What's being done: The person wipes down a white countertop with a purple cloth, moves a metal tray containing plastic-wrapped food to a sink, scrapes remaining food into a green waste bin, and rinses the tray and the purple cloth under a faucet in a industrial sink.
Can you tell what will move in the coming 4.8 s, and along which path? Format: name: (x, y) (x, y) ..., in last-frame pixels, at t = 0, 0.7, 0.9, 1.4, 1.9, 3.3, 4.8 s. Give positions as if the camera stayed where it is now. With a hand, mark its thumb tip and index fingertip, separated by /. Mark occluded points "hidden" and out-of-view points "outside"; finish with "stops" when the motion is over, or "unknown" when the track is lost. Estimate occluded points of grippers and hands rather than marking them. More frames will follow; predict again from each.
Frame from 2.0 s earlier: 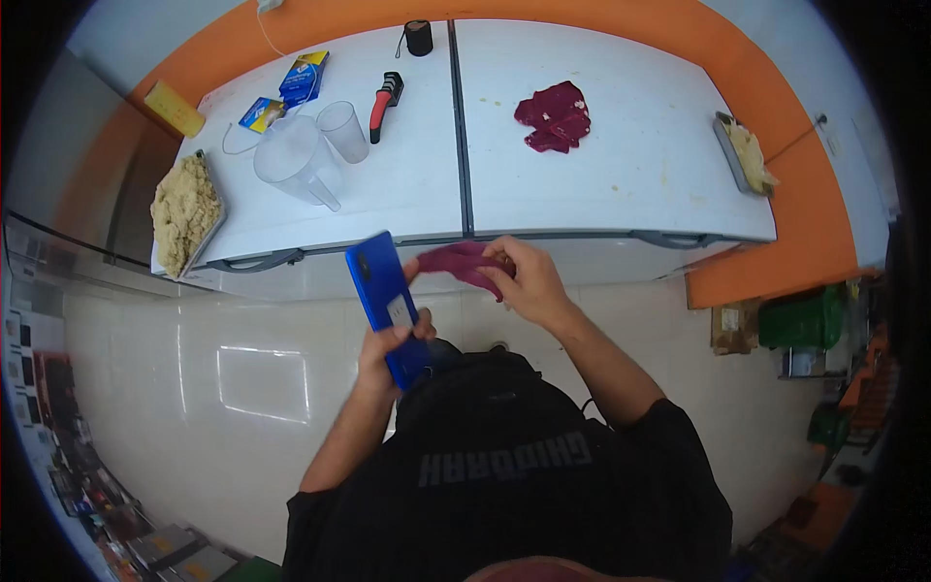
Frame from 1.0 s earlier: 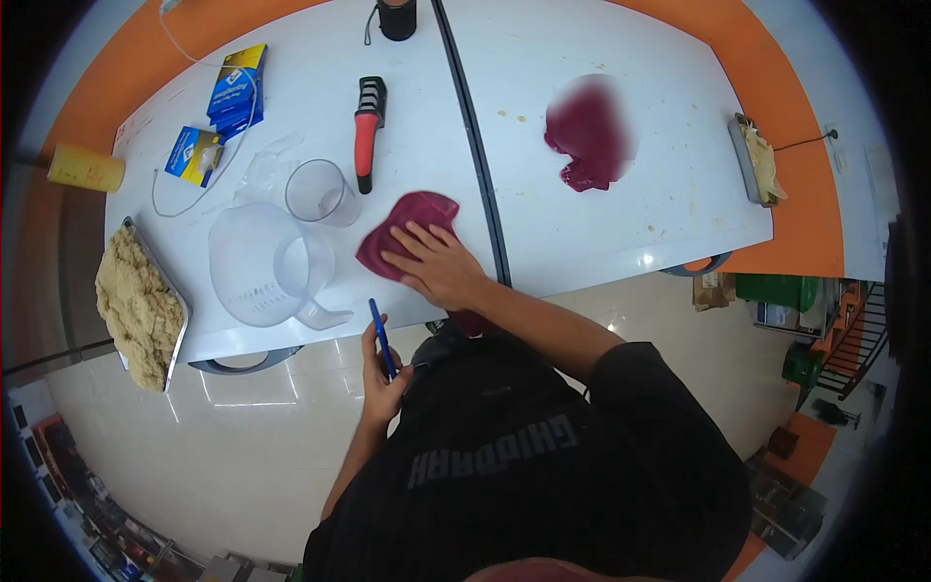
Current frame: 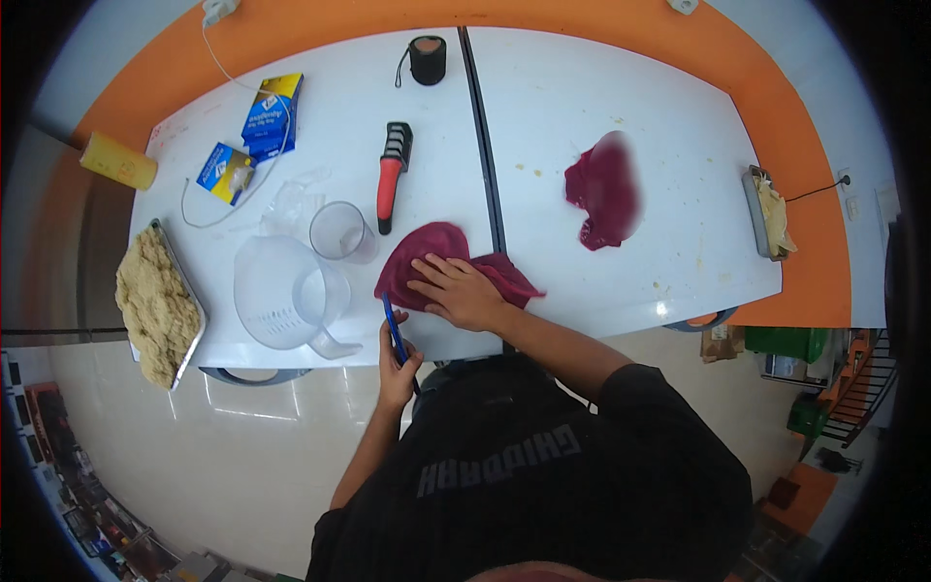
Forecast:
blue smartphone: (396, 335) (396, 313) (395, 315) (393, 317) (403, 294) (399, 296) (390, 307)
purple cloth: (444, 266) (531, 137) (479, 113) (478, 112) (447, 91) (513, 85) (475, 44)
left hand: (422, 356)/(397, 314) (413, 326)/(400, 284) (416, 330)/(398, 286) (415, 332)/(394, 289) (422, 307)/(406, 267) (417, 307)/(395, 270) (405, 317)/(384, 285)
right hand: (429, 303)/(419, 282) (536, 130)/(535, 133) (485, 97)/(474, 102) (470, 115)/(477, 100) (440, 93)/(441, 99) (509, 79)/(511, 81) (480, 44)/(480, 49)

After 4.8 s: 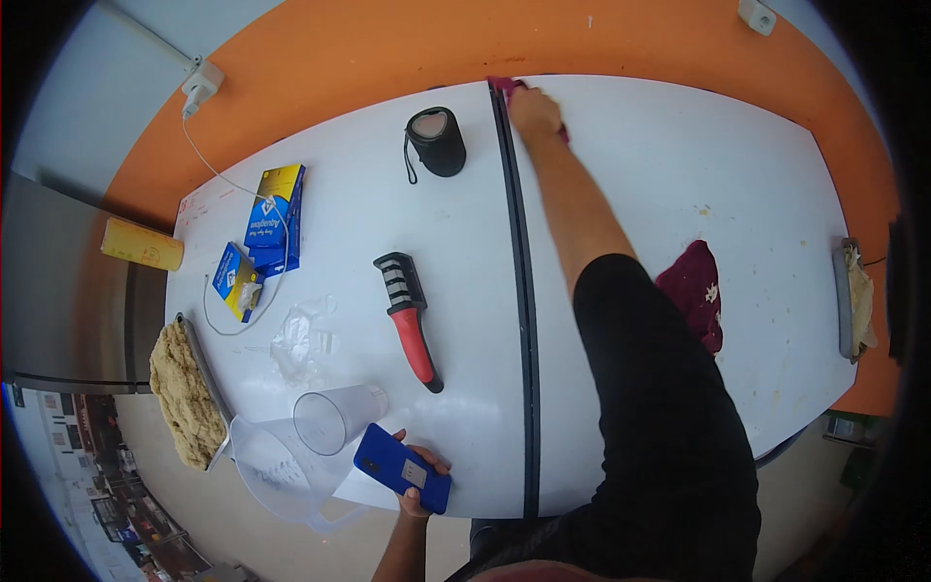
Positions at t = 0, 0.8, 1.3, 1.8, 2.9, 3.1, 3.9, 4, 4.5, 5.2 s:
blue smartphone: (402, 469) (406, 464) (409, 460) (401, 463) (459, 421) (457, 415) (460, 400) (458, 400) (458, 402) (464, 435)
purple cloth: (516, 96) (472, 213) (625, 209) (507, 241) (580, 418) (539, 469) (736, 436) (688, 460) (762, 398) (692, 418)
left hand: (414, 489)/(401, 435) (423, 487)/(410, 428) (425, 479)/(409, 421) (415, 478)/(400, 424) (472, 444)/(438, 411) (471, 433)/(427, 403) (476, 418)/(436, 389) (472, 416)/(431, 387) (470, 417)/(433, 388) (517, 481)/(511, 451)
right hand: (523, 97)/(524, 101) (462, 206)/(468, 203) (610, 211)/(613, 207) (520, 266)/(523, 267) (570, 446)/(566, 430) (551, 483)/(544, 473) (738, 456)/(740, 443) (695, 473)/(694, 465) (774, 398)/(776, 382) (683, 445)/(689, 437)

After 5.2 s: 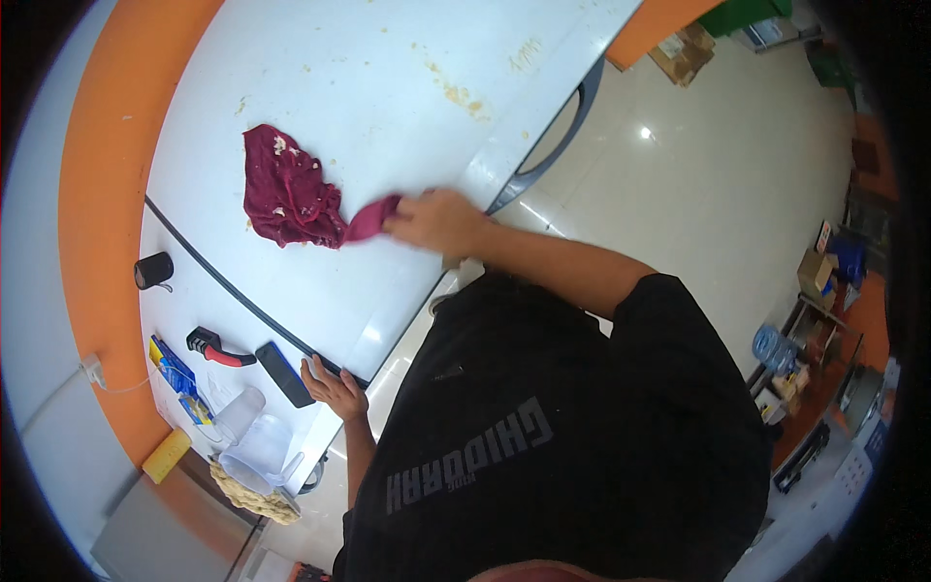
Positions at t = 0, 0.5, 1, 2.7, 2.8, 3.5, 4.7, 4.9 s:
purple cloth: (378, 218) (412, 83) (233, 286) (339, 7) (346, 0) (193, 172) (250, 27) (236, 79)
crumb-covered dark purple cloth: (289, 191) (289, 191) (289, 191) (391, 100) (393, 99) (363, 106) stops
left hand: (341, 371)/(314, 358) (347, 369)/(316, 363) (349, 366)/(319, 361) (331, 331)/(306, 334) (331, 324)/(305, 328) (331, 327)/(309, 326) (329, 335)/(305, 332) (326, 331)/(301, 329)
right hand: (403, 240)/(399, 230) (409, 79)/(416, 64) (251, 292)/(233, 290) (338, 6)/(340, 3) outside (185, 159)/(189, 155) (255, 34)/(256, 36) (245, 79)/(245, 77)

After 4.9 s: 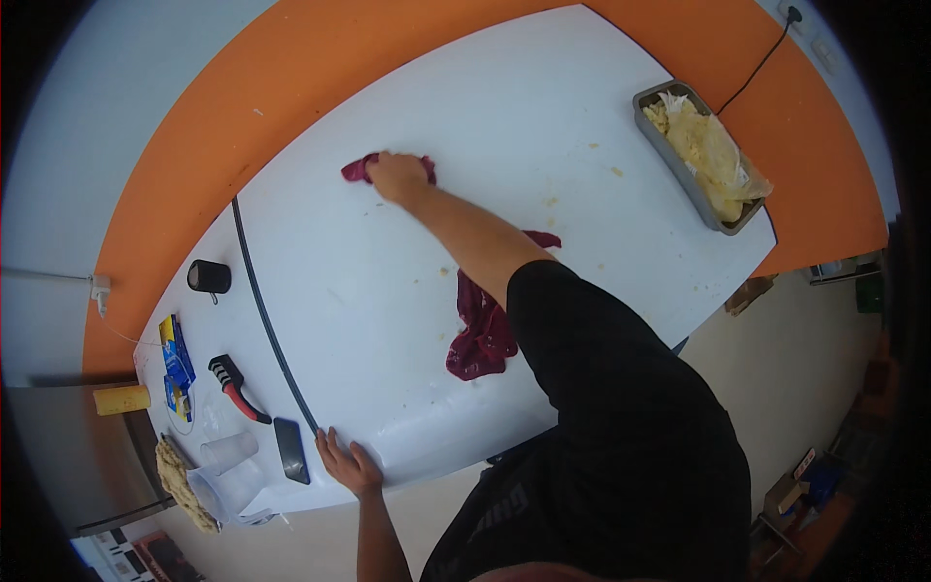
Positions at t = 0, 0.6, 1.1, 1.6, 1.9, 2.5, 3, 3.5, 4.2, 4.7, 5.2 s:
purple cloth: (378, 169) (599, 138) (633, 135) (633, 132) (663, 135) (757, 158) (856, 130) (827, 87) (652, 110) (695, 157) (739, 213)
metal tray of food and plastic wrap: (701, 156) (701, 156) (701, 156) (701, 156) (701, 156) (701, 156) (710, 165) (752, 225) (704, 435) (708, 419) (718, 420)
left hand: (353, 445)/(331, 431) (352, 445)/(331, 433) (355, 438)/(333, 432) (489, 534)/(468, 540) (623, 574)/(613, 580) (661, 425)/(647, 420) (688, 225)/(670, 225) (721, 314)/(695, 297) (708, 478)/(686, 487) (708, 452)/(688, 456) (724, 438)/(703, 444)
right hand: (387, 177)/(386, 171) (603, 132)/(604, 131) (645, 108)/(627, 99) (656, 89)/(632, 75) (660, 57)/(631, 35) (792, 12)/outside unknown

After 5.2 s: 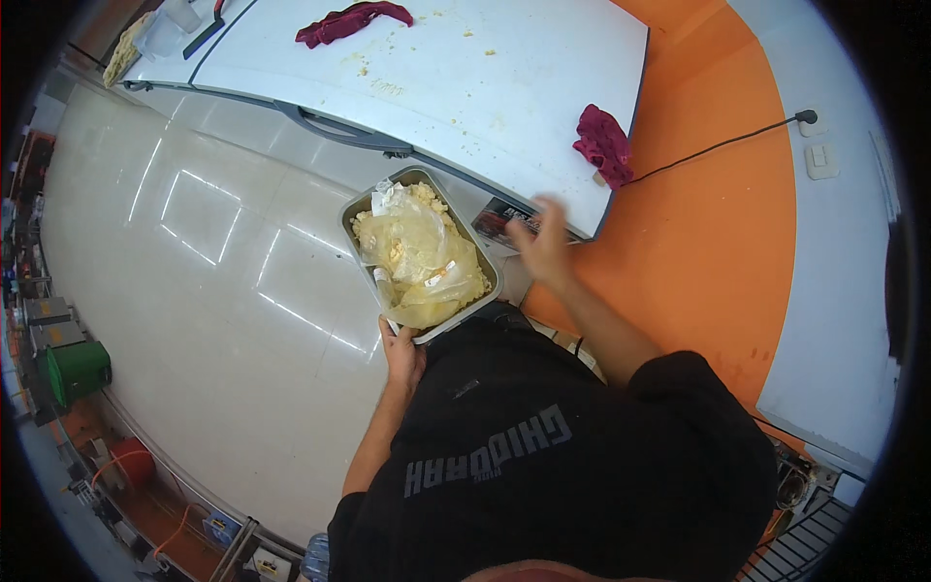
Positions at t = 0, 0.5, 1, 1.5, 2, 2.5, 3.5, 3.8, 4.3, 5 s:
purple cloth: (602, 144) (602, 144) (602, 144) (595, 140) (586, 140) (525, 188) (501, 163) (496, 74) (489, 137) (466, 29)
metal tray of food and plastic wrap: (420, 255) (429, 250) (449, 241) (457, 244) (461, 243) (461, 241) (458, 242) stops
left hand: (417, 325)/(396, 305) (401, 305)/(406, 294) (435, 285)/(436, 268) (444, 289)/(445, 274) (451, 287)/(450, 272) (450, 287)/(451, 272) (450, 287)/(445, 269) (453, 286)/(449, 268) (448, 290)/(443, 272) (448, 302)/(441, 286)
right hand: (518, 228)/(537, 203) (500, 270)/(488, 249) (547, 225)/(550, 219) (598, 140)/(613, 128) (570, 121)/(592, 103) (514, 167)/(506, 154) (512, 151)/(506, 139) (500, 71)/(500, 59) (498, 115)/(489, 109) (463, 23)/(463, 18)

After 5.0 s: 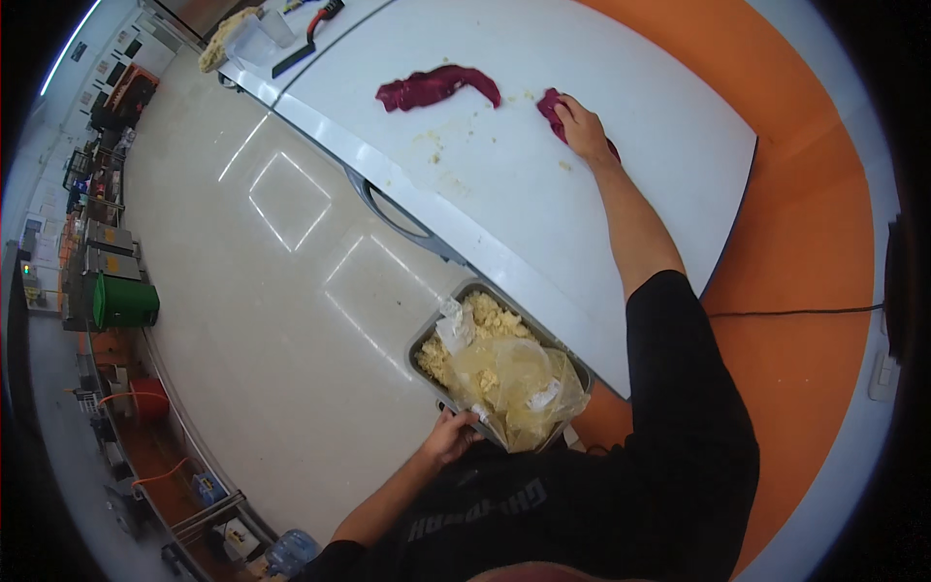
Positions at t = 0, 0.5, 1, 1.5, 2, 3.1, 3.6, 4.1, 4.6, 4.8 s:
purple cloth: (561, 118) (536, 293) (602, 108) (491, 75) (364, 171) (435, 155) (549, 128) (526, 95) (493, 124) (501, 174)
right hand: (559, 112)/(560, 103) (546, 258)/(536, 256) (596, 82)/(602, 75) (480, 89)/(475, 68) (362, 193)/(358, 185) (447, 156)/(435, 158) (544, 99)/(532, 98) (527, 101)/(528, 80) (494, 129)/(472, 121) (499, 186)/(475, 178)

